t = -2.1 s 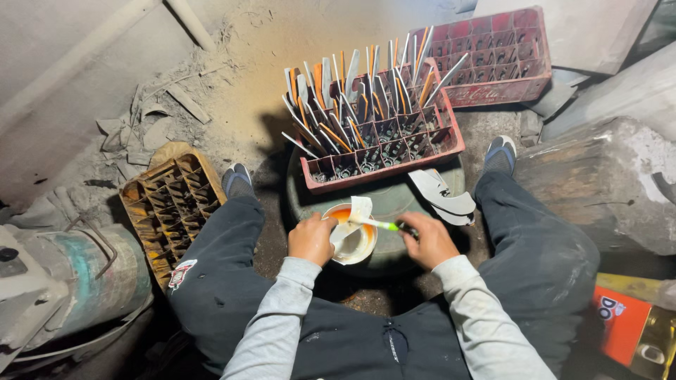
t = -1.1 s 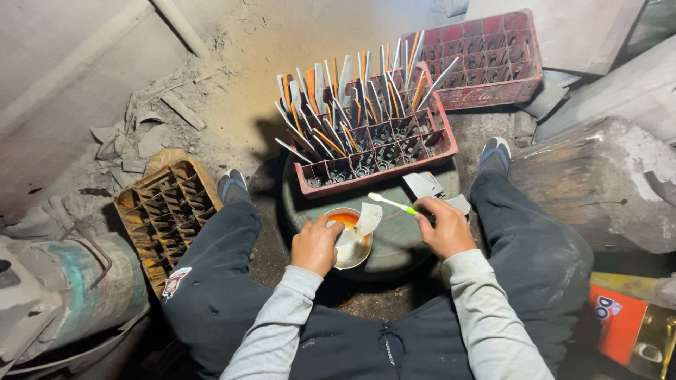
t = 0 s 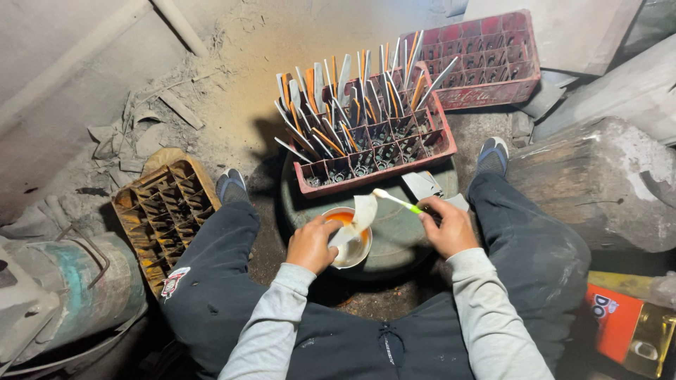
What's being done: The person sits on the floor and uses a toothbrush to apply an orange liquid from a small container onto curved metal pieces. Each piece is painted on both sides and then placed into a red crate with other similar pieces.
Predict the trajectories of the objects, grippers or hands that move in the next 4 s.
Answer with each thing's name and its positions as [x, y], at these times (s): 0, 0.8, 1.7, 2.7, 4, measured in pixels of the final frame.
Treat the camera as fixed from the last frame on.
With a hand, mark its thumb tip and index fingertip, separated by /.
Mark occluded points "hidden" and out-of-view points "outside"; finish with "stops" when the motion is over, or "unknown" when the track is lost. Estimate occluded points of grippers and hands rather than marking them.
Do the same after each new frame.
green and white toothbrush: [404, 204] [361, 259] [383, 101] [452, 171] [410, 214]
curved metal piece: [358, 220] [361, 249] [364, 111] [357, 128] [357, 128]
curved metal piece: [423, 185] [423, 185] hidden [424, 189] [397, 261]
left hand: [334, 249]/[340, 225] [350, 273]/[345, 225] [343, 273]/[331, 215] [337, 265]/[326, 221] [370, 244]/[380, 257]
right hand: [422, 216]/[422, 206] [379, 267]/[366, 251] [360, 138]/[372, 132] [430, 194]/[441, 176] [422, 247]/[407, 233]

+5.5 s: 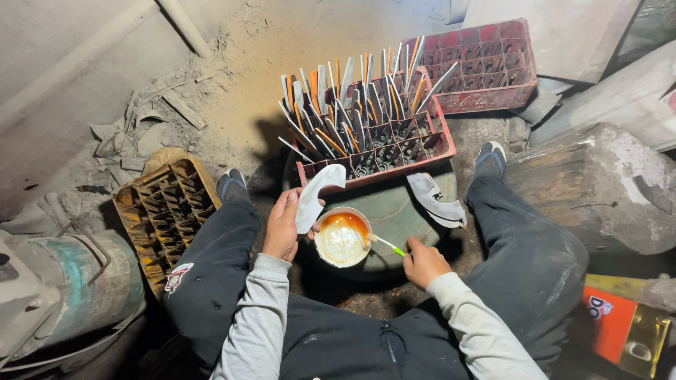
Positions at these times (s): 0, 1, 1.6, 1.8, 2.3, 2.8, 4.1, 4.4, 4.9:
green and white toothbrush: [389, 245] [379, 207] [403, 190] [380, 204] [396, 194] [382, 209] [371, 209] [409, 190] [384, 206]
curved metal piece: [315, 190] [344, 202] [349, 199] [349, 203] [346, 201] [342, 199] [345, 202] [348, 202] [347, 208]
left hand: [292, 192]/[310, 192] [323, 204]/[344, 209] [326, 205]/[345, 213] [328, 207]/[347, 215] [323, 205]/[342, 213] [319, 205]/[339, 207] [324, 208]/[345, 213] stops
right hand: [407, 256]/[410, 249] [393, 219]/[392, 212] [412, 212]/[412, 205] [394, 220]/[394, 213] [410, 212]/[410, 204] [402, 222]/[399, 214] [389, 227]/[387, 219] [420, 208]/[420, 202] [398, 219]/[395, 212]

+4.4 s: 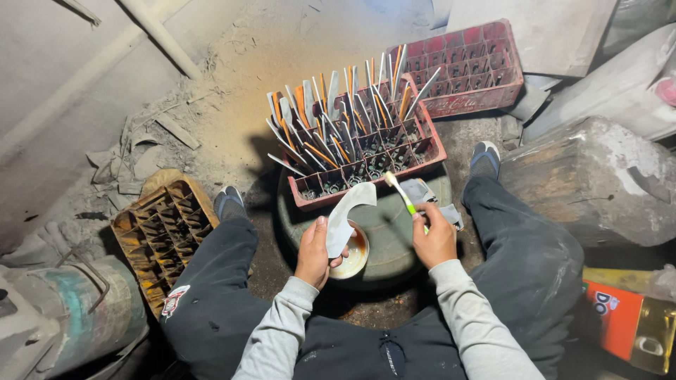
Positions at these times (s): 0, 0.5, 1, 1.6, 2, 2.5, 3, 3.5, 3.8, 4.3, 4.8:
green and white toothbrush: [404, 196] [379, 214] [384, 207] [368, 235] [391, 217] [409, 231] [368, 236] [368, 244] [388, 223] [360, 241] [386, 216]
curved metal piece: [343, 212] [343, 219] [346, 217] [330, 202] [340, 211] [377, 256] [329, 213] [333, 217] [327, 220] [340, 222] [344, 226]
left hand: [320, 217]/[342, 223] [323, 221]/[343, 227] [325, 221]/[347, 226] [313, 217]/[322, 206] [336, 229]/[325, 209] [347, 272]/[366, 242] [311, 240]/[311, 219] [316, 241]/[317, 222] [309, 244]/[313, 226] [325, 250]/[324, 229] [327, 251]/[330, 233]
right hand: [416, 214]/[416, 207] [395, 227]/[391, 219] [401, 222]/[398, 217] [349, 248]/[347, 253] [371, 237]/[374, 248] [406, 253]/[410, 261] [387, 250]/[390, 236] [393, 253]/[387, 241] [409, 239]/[409, 236] [385, 247]/[384, 235] [401, 230]/[402, 223]

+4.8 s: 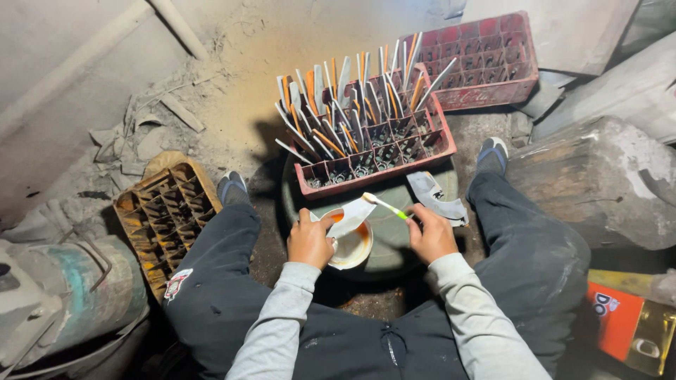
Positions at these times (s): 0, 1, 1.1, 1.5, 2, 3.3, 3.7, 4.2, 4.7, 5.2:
green and white toothbrush: [391, 208] [399, 199] [386, 208] [378, 211] [374, 217] [395, 212] [407, 200] [411, 206] [384, 214] [386, 208]
right hand: [405, 223]/[406, 216] [417, 217]/[418, 210] [401, 226]/[402, 217] [394, 229]/[393, 220] [398, 228]/[395, 217] [414, 223]/[414, 213] [427, 213]/[428, 205] [430, 216]/[431, 206] [406, 225]/[406, 217] [406, 220]/[408, 211]

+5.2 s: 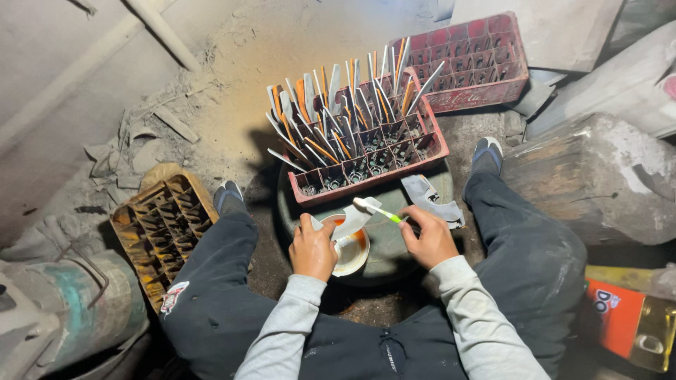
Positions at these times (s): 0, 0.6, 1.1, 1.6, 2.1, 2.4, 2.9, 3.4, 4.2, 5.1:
green and white toothbrush: [382, 212] [371, 222] [376, 221] [407, 191] [411, 199] [426, 177] [382, 102] [374, 108] [371, 127] [421, 190]
curved metal piece: [352, 220] [351, 219] [355, 226] [365, 216] [380, 226] [391, 209] [370, 123] [367, 128] [364, 144] [370, 145]
left hand: [333, 245]/[336, 225] [334, 247]/[333, 227] [336, 248]/[339, 229] [361, 255]/[361, 235] [377, 265]/[375, 227] [358, 235]/[339, 196] [357, 230]/[338, 202] [365, 243]/[344, 208] [369, 254]/[349, 212] [359, 237]/[347, 212]
right hand: [403, 224]/[404, 214] [394, 234]/[392, 221] [397, 231]/[396, 221] [402, 218]/[399, 199] [387, 232]/[385, 207] [402, 214]/[401, 188] [378, 143]/[374, 118] [381, 149]/[370, 124] [372, 161]/[364, 139] [422, 210]/[430, 189]

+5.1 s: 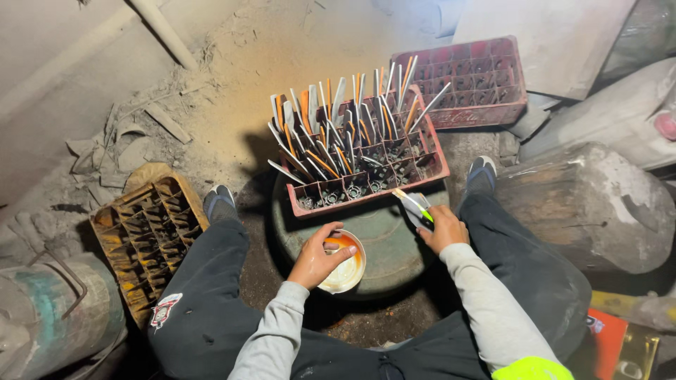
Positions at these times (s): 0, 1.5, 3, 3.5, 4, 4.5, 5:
green and white toothbrush: [416, 206] [368, 232] [383, 229] [394, 218] [377, 234] [385, 223] [396, 218]
curved metal piece: [417, 210] [311, 205] [339, 233] [338, 229] [327, 226] [335, 233] [338, 231]
left hand: [354, 251]/[342, 225] [306, 228]/[304, 219] [313, 233]/[315, 226] [306, 230]/[309, 224] [301, 227]/[305, 222] [308, 228]/[312, 223] [312, 230]/[313, 224]
right hand: [417, 226]/[426, 206] [384, 249]/[389, 242] [389, 249]/[389, 239] [405, 237]/[408, 228] [399, 250]/[398, 240] [402, 244]/[401, 235] [408, 236]/[410, 227]

